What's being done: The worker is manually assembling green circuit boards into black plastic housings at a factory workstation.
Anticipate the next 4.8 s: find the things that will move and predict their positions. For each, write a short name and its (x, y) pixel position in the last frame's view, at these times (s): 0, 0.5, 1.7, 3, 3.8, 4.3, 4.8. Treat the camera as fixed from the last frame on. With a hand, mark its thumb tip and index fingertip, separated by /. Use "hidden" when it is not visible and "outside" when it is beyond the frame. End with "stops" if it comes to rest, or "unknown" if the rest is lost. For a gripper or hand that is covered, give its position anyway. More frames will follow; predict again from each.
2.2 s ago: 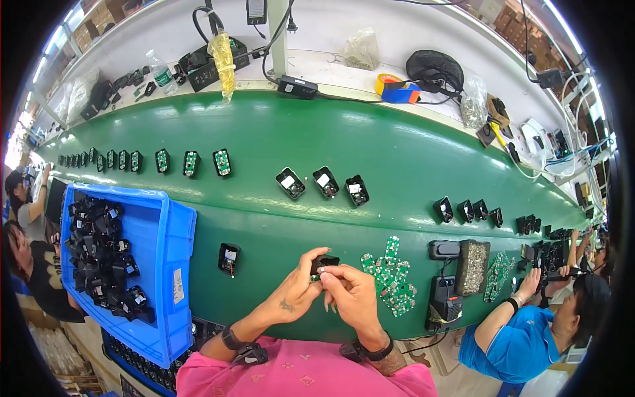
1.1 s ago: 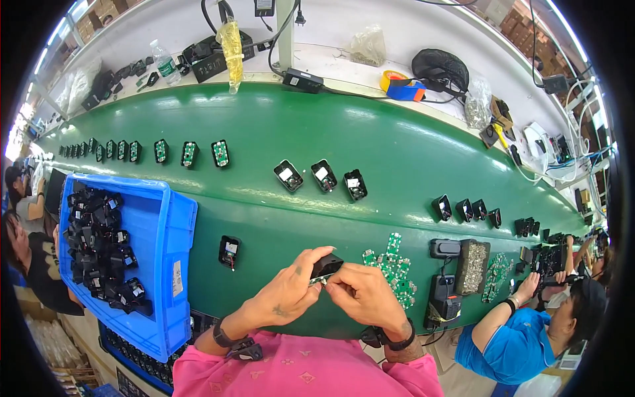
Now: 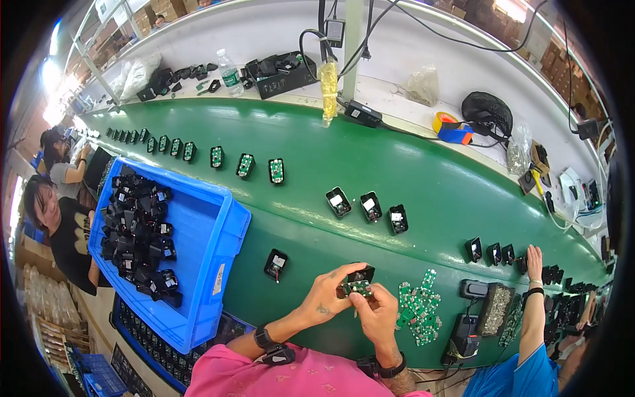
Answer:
black plastic housing: (359, 278) (368, 271) (381, 283) (338, 261) (292, 186) (316, 172) (316, 172)
green circuit board: (357, 288) (360, 284) (381, 283) (338, 259) (292, 186) (316, 171) (316, 171)
black plastic housing: (338, 201) (338, 201) (338, 201) (338, 201) (338, 201) (338, 201) (343, 247)
left hand: (360, 297)/(362, 264) (348, 286)/(358, 262) (353, 285)/(361, 263) (334, 258)/(341, 258) (288, 188)/(287, 178) (327, 210)/(304, 175) (348, 253)/(339, 251)
right hand: (357, 294)/(360, 295) (356, 294)/(357, 300) (367, 279)/(369, 261) (355, 261)/(356, 246) (394, 280)/(390, 272) (390, 331)/(394, 307) (402, 311)/(402, 312)

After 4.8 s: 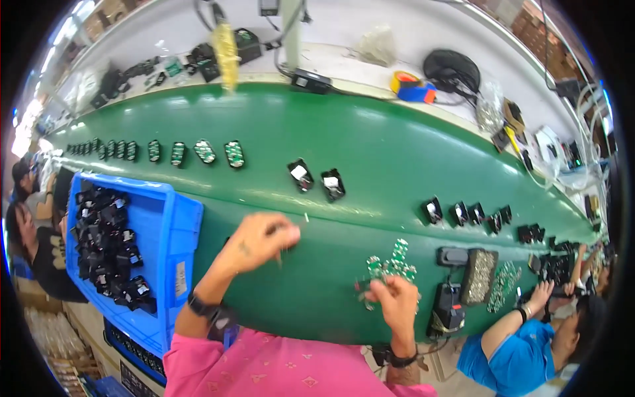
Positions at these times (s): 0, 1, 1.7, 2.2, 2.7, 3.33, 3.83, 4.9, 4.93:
black plastic housing: (278, 234) (329, 285) (345, 275) (340, 271) (332, 262) (324, 265) (329, 267) (309, 257) (309, 256)
green circuit board: (365, 287) (359, 277) (338, 293) (339, 282) (333, 274) (321, 279) (328, 284) (313, 276) (312, 276)
left hand: (297, 235)/(290, 232) (338, 273)/(325, 289) (344, 308)/(351, 262) (334, 283)/(340, 255) (328, 279)/(332, 248) (320, 283)/(324, 251) (322, 287)/(331, 259) (309, 277)/(318, 245) (311, 274)/(319, 243)
right hand: (371, 287)/(371, 289) (368, 286)/(365, 273) (356, 301)/(348, 289) (359, 286)/(355, 276) (338, 284)/(335, 281) (334, 288)/(335, 287) (332, 288)/(334, 287) (327, 261)/(326, 267) (325, 262)/(325, 268)

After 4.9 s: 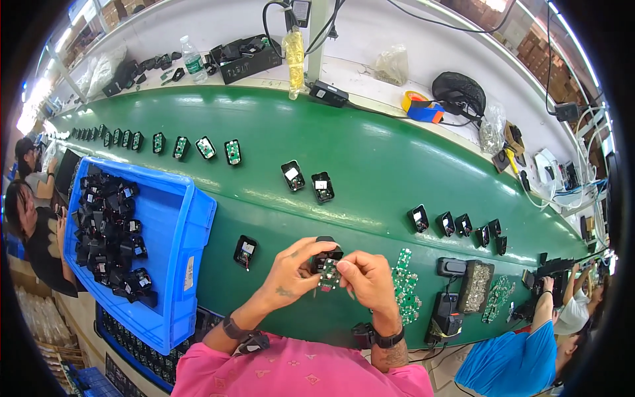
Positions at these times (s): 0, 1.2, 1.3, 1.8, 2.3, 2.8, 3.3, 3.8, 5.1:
black plastic housing: (325, 256) (316, 255) (317, 253) (285, 219) (255, 158) (245, 156) stops
green circuit board: (329, 273) (316, 253) (317, 251) (285, 218) (255, 157) (245, 155) stops
black plastic housing: (293, 176) (293, 176) (293, 176) (293, 176) (293, 176) (286, 191) (336, 280) (338, 286) (339, 259)
green circuit board: hidden hidden hidden hidden hidden (378, 268) (367, 274) (360, 282) (341, 264)
left hand: (322, 275)/(332, 245) (312, 258)/(315, 237) (314, 258)/(318, 237) (281, 218)/(283, 200) (261, 171)/(248, 142) (296, 199)/(283, 182) (348, 292)/(324, 282) (348, 295)/(323, 285) (337, 275)/(337, 239)
right hand: (337, 263)/(335, 270) (327, 260)/(331, 249) (328, 258)/(332, 236) (315, 247)/(323, 224) (394, 270)/(402, 263) (376, 274)/(385, 267) (373, 272)/(363, 262) (367, 279)/(358, 270) (350, 274)/(349, 271)

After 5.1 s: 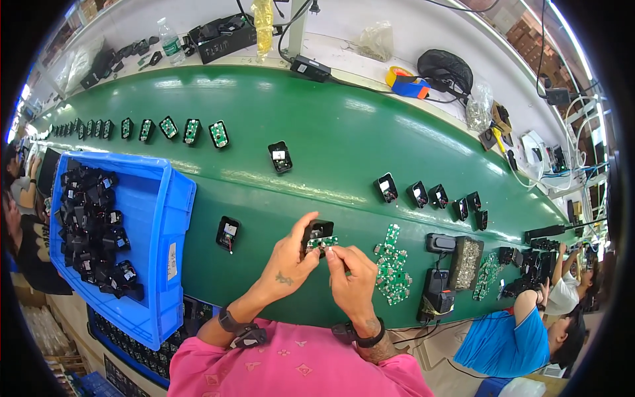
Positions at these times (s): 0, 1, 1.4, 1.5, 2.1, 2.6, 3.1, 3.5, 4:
black plastic housing: (319, 236) (320, 252) (324, 248) (323, 247) (318, 246) (326, 247) (321, 236) (319, 242) (313, 237)
green circuit board: (321, 242) (319, 260) (319, 265) (319, 263) (323, 257) (326, 267) (322, 244) (319, 241) (314, 233)
left hand: (318, 253)/(316, 215) (312, 271)/(328, 221) (314, 270)/(333, 228) (314, 267)/(329, 227) (312, 270)/(315, 232) (322, 261)/(333, 235) (310, 247)/(314, 217) (311, 240)/(317, 221) (307, 236)/(312, 220)
right hand: (332, 252)/(330, 249) (328, 273)/(329, 270) (327, 269)/(329, 269) (327, 267)/(328, 267) (324, 254)/(321, 257) (331, 262)/(336, 271) (326, 251)/(326, 261) (324, 247)/(329, 232) (322, 240)/(322, 217)

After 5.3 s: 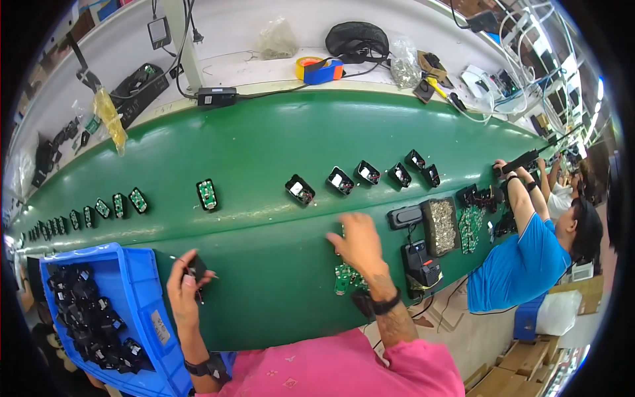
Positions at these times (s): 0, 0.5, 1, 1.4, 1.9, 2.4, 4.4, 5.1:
black plastic housing: (195, 269) (281, 289) (290, 271) (294, 281) (296, 272) (296, 274) (276, 260) (269, 258)
green circuit board: hidden (361, 263) (321, 275) (305, 274) (298, 274) (292, 275) (283, 267) (276, 279)
left hand: (192, 270)/(188, 251) (278, 283)/(297, 285) (306, 284)/(308, 284) (313, 297)/(303, 266) (301, 283)/(297, 255) (297, 278)/(296, 255) (285, 279)/(279, 245) (276, 269)/(272, 246)
right hand: (327, 234)/(336, 224) (362, 265)/(370, 255) (330, 276)/(332, 268) (312, 277)/(310, 269) (305, 280)/(311, 266) (301, 271)/(299, 266) (299, 264)/(300, 265) (284, 280)/(291, 283)

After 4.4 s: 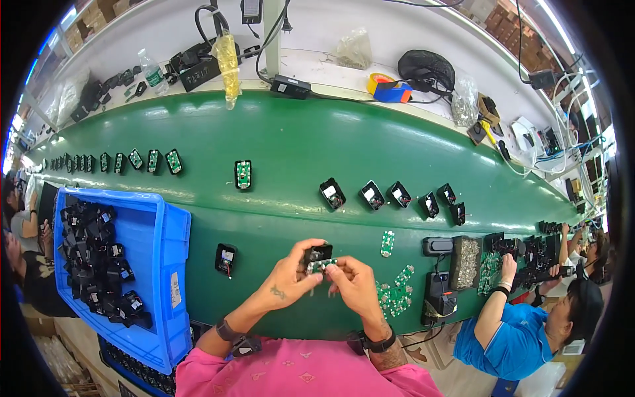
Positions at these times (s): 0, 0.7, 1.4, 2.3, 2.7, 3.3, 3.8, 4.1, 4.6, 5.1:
black plastic housing: (317, 256) (313, 252) (311, 258) (265, 170) (255, 163) stops
green circuit board: (321, 265) (314, 274) (311, 257) (265, 169) (255, 162) stops
black plastic housing: (332, 194) (332, 194) (332, 194) (332, 194) (332, 194) (318, 246) (323, 261) (327, 261) (324, 267) (324, 257)
green circuit board: (387, 243) (387, 243) (387, 243) (387, 243) (386, 240) (359, 271) (349, 278) (342, 298) (332, 271) (334, 271)
left hand: (316, 277)/(318, 243) (310, 266)/(315, 242) (304, 258)/(306, 240) (262, 166)/(262, 156) (305, 195)/(286, 159) (328, 251)/(316, 231) (329, 282)/(328, 245) (331, 285)/(332, 247) (330, 285)/(335, 275) (326, 274)/(326, 270)
right hand: (332, 266)/(332, 268) (317, 278)/(321, 282) (320, 260)/(324, 254) (339, 241)/(349, 227) (386, 253)/(394, 225) (366, 266)/(368, 263) (359, 274)/(359, 273) (349, 288)/(350, 291) (345, 261)/(342, 267) (344, 260)/(340, 265)

